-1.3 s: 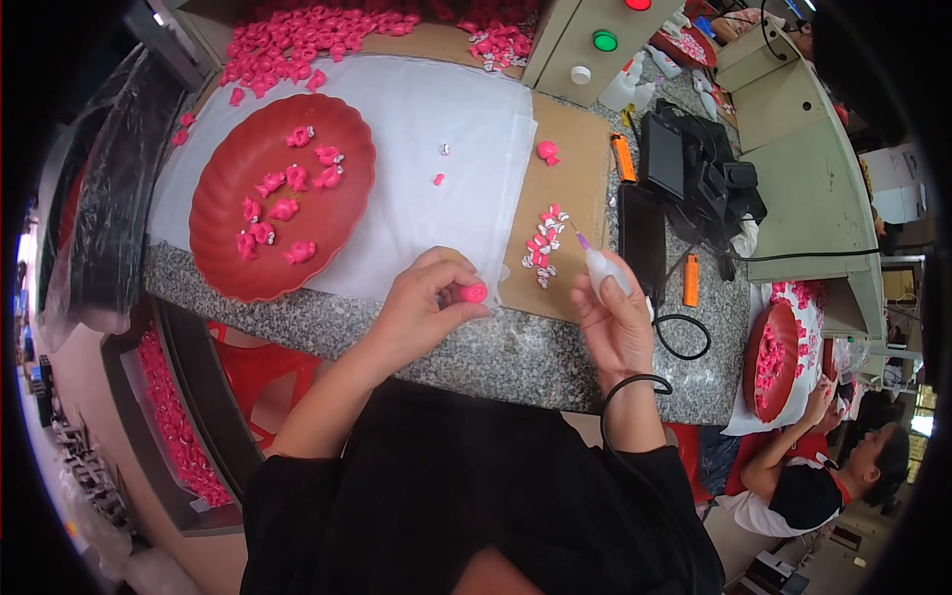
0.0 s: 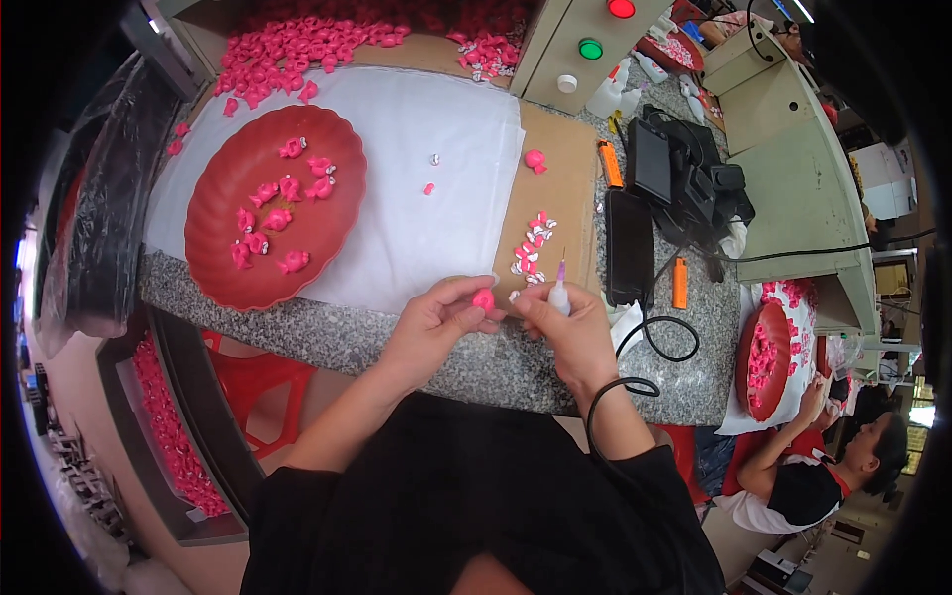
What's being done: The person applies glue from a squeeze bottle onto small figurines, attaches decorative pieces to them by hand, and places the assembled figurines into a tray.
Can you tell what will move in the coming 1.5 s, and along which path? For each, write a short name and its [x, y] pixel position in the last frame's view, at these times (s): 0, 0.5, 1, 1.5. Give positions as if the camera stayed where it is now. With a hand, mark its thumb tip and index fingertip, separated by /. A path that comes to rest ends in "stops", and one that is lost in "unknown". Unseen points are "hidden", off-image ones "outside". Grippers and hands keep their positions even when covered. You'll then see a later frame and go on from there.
white glue squeeze bottle with purple nozzle: [559, 302] [542, 317] [536, 318] [518, 327]
left hand: [488, 311]/[491, 281] [487, 312]/[489, 290] [485, 317]/[486, 302] [483, 325]/[487, 310]
right hand: [523, 303]/[523, 301] [508, 310]/[506, 308] [501, 317]/[501, 316] [497, 316]/[488, 319]

